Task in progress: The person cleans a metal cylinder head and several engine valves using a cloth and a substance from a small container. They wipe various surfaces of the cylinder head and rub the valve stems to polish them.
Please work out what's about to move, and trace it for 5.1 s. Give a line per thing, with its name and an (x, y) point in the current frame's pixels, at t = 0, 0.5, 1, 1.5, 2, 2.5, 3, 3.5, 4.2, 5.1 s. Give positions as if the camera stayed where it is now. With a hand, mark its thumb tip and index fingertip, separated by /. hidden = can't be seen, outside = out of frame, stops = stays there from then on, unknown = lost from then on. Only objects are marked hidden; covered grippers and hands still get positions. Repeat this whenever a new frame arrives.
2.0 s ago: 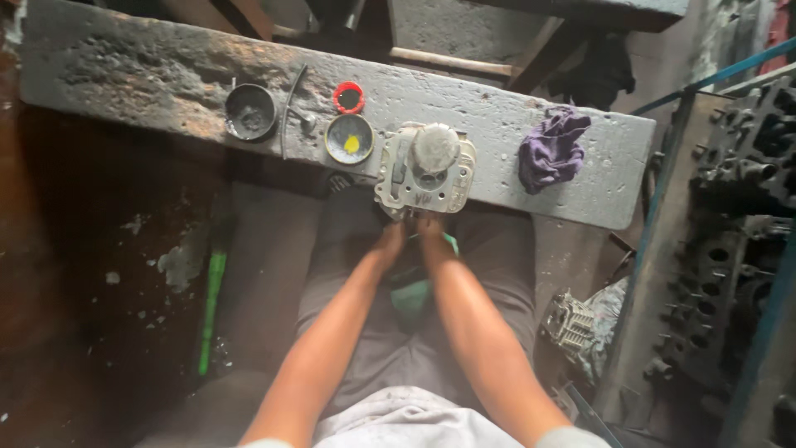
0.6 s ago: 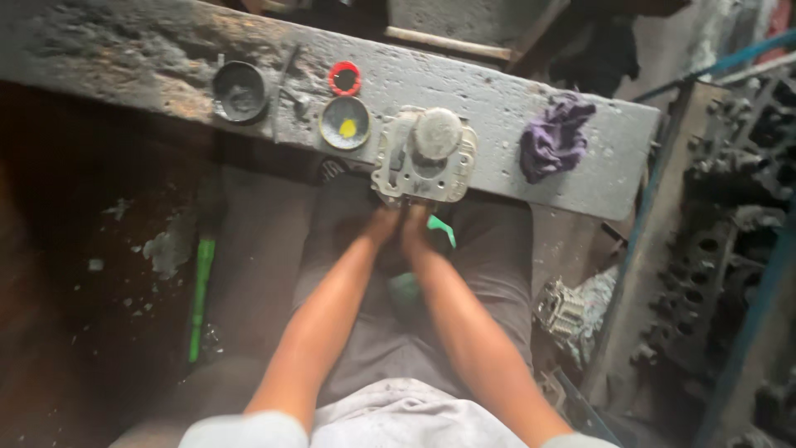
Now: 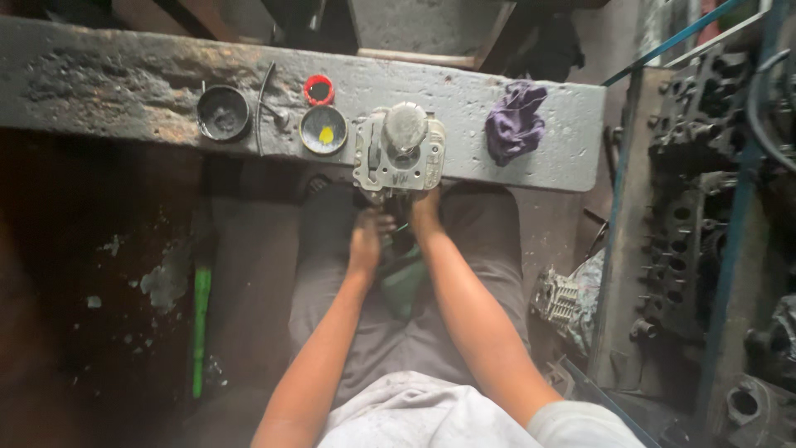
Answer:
metal cylinder head: (398, 156) (395, 167) (399, 170) (396, 166) (400, 166) stops
round-topped metal weight: (404, 128) (404, 128) (404, 128) (404, 128) (404, 128) (404, 128) (404, 128) (404, 128) (404, 128) (608, 154)
light gray rubber tube: hidden hidden hidden hidden (393, 247) hidden hidden hidden (451, 199) (460, 147)
left hand: (374, 212)/(385, 209) (373, 183)/(378, 174) (380, 186)/(385, 175) (381, 185)/(386, 175) (382, 183)/(389, 186) (382, 183)/(385, 175) (381, 179)/(383, 169) (385, 183)/(386, 171) (381, 190)/(396, 182) (381, 188)/(397, 183)
right hand: (416, 174)/(412, 170) (402, 207)/(405, 193) (403, 213)/(401, 198) (405, 213)/(414, 199) (409, 196)/(414, 211) (403, 197)/(396, 195) (412, 201)/(413, 188) (405, 215)/(412, 212) (443, 140)/(466, 108) (579, 158)/(626, 147)

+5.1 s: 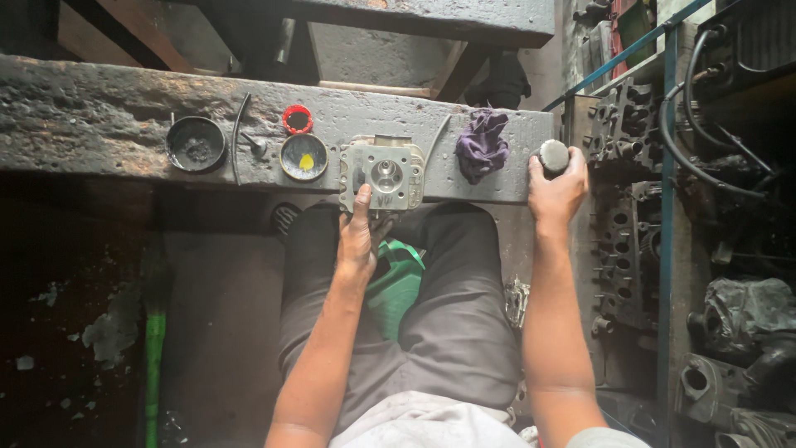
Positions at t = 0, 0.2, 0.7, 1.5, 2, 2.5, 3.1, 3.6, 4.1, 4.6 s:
metal cylinder head: (382, 177) (382, 177) (382, 183) (382, 183) (382, 183) (366, 185) (382, 179) stops
purple cloth: (481, 144) (481, 144) (494, 159) (471, 272) (474, 274) (364, 186) (360, 178) (407, 117) (528, 281) (486, 291)
left hand: (364, 192)/(376, 191) (363, 194)/(363, 196) (373, 209)/(342, 195) (453, 236)/(427, 250) (372, 210)/(354, 211) (373, 212)/(375, 210) (374, 215)/(377, 213) (377, 216)/(345, 215) (410, 289)/(416, 272) (435, 287)/(444, 267)
right hand: (533, 157)/(569, 146) (523, 137)/(549, 126) (529, 138)/(523, 138) (486, 264)/(465, 252) (510, 246)/(486, 245) (405, 168)/(396, 149) (376, 190)/(389, 182) (426, 148)/(433, 134) (633, 248)/(622, 272) (481, 295)/(484, 283)

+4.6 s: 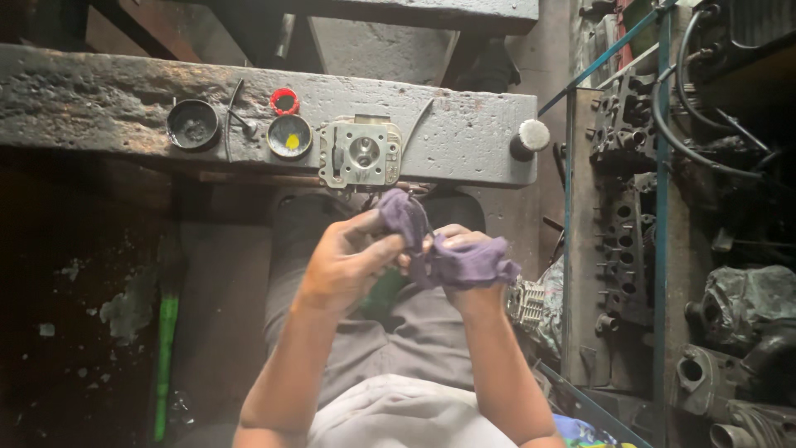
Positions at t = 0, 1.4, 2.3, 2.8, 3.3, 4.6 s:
purple cloth: (448, 253) (450, 269) (433, 269) (427, 278) (420, 265) (419, 252)
steel engine valve: hidden (420, 238) (415, 252) (413, 259) (399, 247) (221, 149)
left hand: (394, 243)/(406, 227) (411, 238)/(424, 219) (429, 246)/(403, 233) (401, 247)/(412, 227) (415, 239)/(387, 225) (243, 138)/(219, 127)
right hand: (444, 259)/(448, 247) (470, 280)/(442, 254) (436, 283)/(413, 261) (427, 264)/(410, 264) (411, 284)/(394, 253) (412, 257)/(404, 243)

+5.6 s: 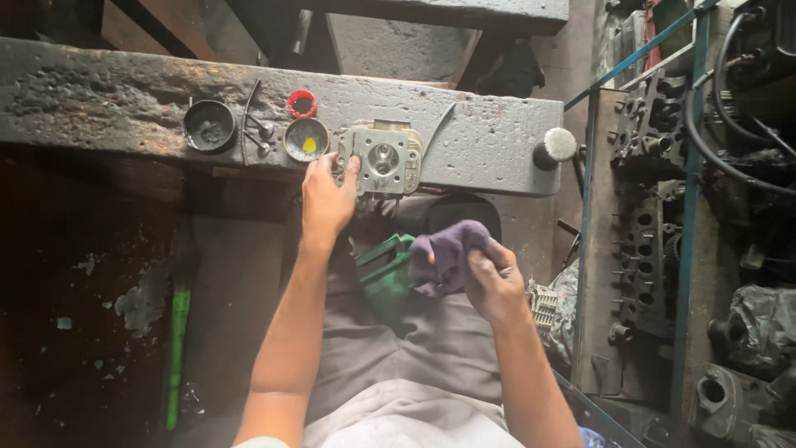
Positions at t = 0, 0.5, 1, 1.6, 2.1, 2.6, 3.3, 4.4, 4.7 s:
metal cylinder head: (379, 162) (414, 154) (412, 128) (409, 132) stops
purple cloth: (448, 256) (451, 258) (440, 233) (454, 188) (465, 180) (398, 199) (431, 176) (385, 220) (424, 189)
left hand: (355, 159)/(332, 152) (403, 134)/(381, 129) (413, 120)/(400, 95) (429, 112)/(401, 101) stops
right hand: (476, 257)/(454, 235) (470, 253)/(457, 232) (452, 211)/(443, 193) (398, 174)/(393, 164) (402, 167)/(401, 165) (401, 183)/(397, 181) (431, 189)/(435, 180) (407, 181)/(395, 184) (422, 201)/(440, 200)

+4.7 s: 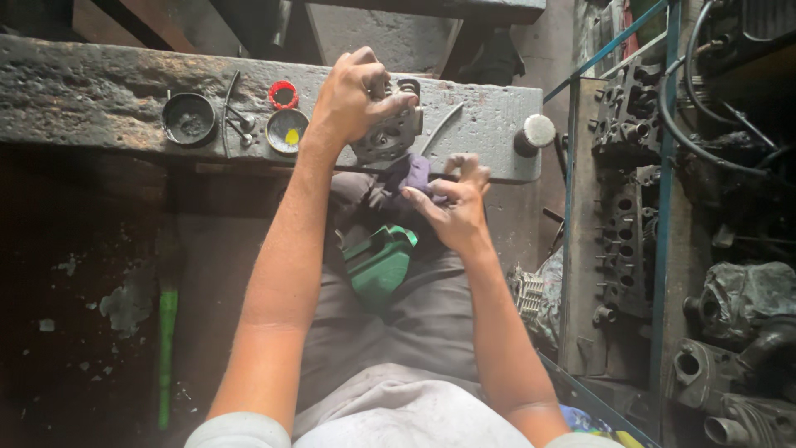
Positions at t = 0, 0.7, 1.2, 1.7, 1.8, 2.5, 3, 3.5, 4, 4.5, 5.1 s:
purple cloth: (408, 180) (380, 184) (391, 185) (383, 188) (378, 171) (364, 210) (383, 187) (403, 183) (375, 186) (380, 204) (388, 219)
right hand: (407, 192)/(424, 191) (380, 163)/(377, 154) (385, 163)/(380, 154) (387, 167)/(380, 157) (379, 159)/(378, 151) (379, 163)/(371, 153) (395, 145)/(383, 143) (380, 143)/(376, 147) (381, 164)/(383, 152) (397, 215)/(390, 179) (405, 227)/(408, 220)

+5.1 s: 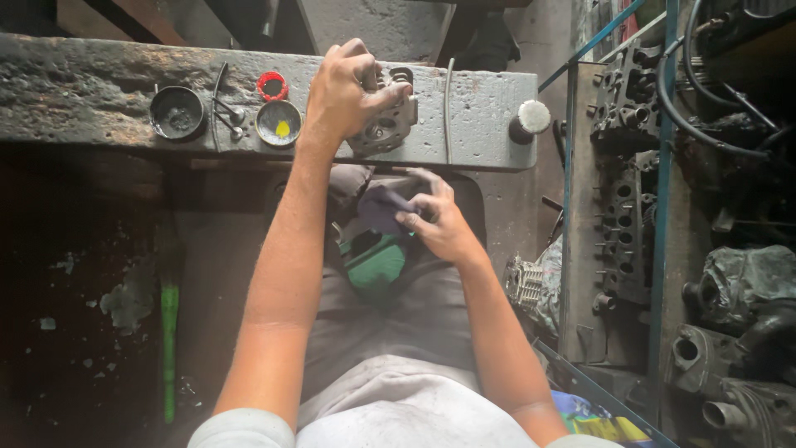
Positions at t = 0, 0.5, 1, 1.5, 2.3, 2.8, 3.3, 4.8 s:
metal cylinder head: (383, 117) (390, 115) (386, 120) (375, 122) (373, 206) (391, 226) (376, 234) (389, 288)
purple cloth: (386, 209) (384, 164) (414, 166) (405, 107) (443, 230) (479, 236) (457, 257) (458, 263)
left hand: (406, 91)/(366, 91) (407, 95)/(375, 87) (408, 100)/(380, 89) (324, 128)/(327, 135) (352, 259)/(326, 197) (339, 274)/(332, 229) (364, 294)/(323, 231) (381, 323)/(372, 345)
right hand: (402, 217)/(406, 210) (370, 153)/(377, 137) (401, 145)/(409, 130) (392, 136)/(404, 110) (430, 202)/(431, 221) (454, 223)/(454, 250) (450, 222)/(441, 241) (467, 248)/(418, 248)

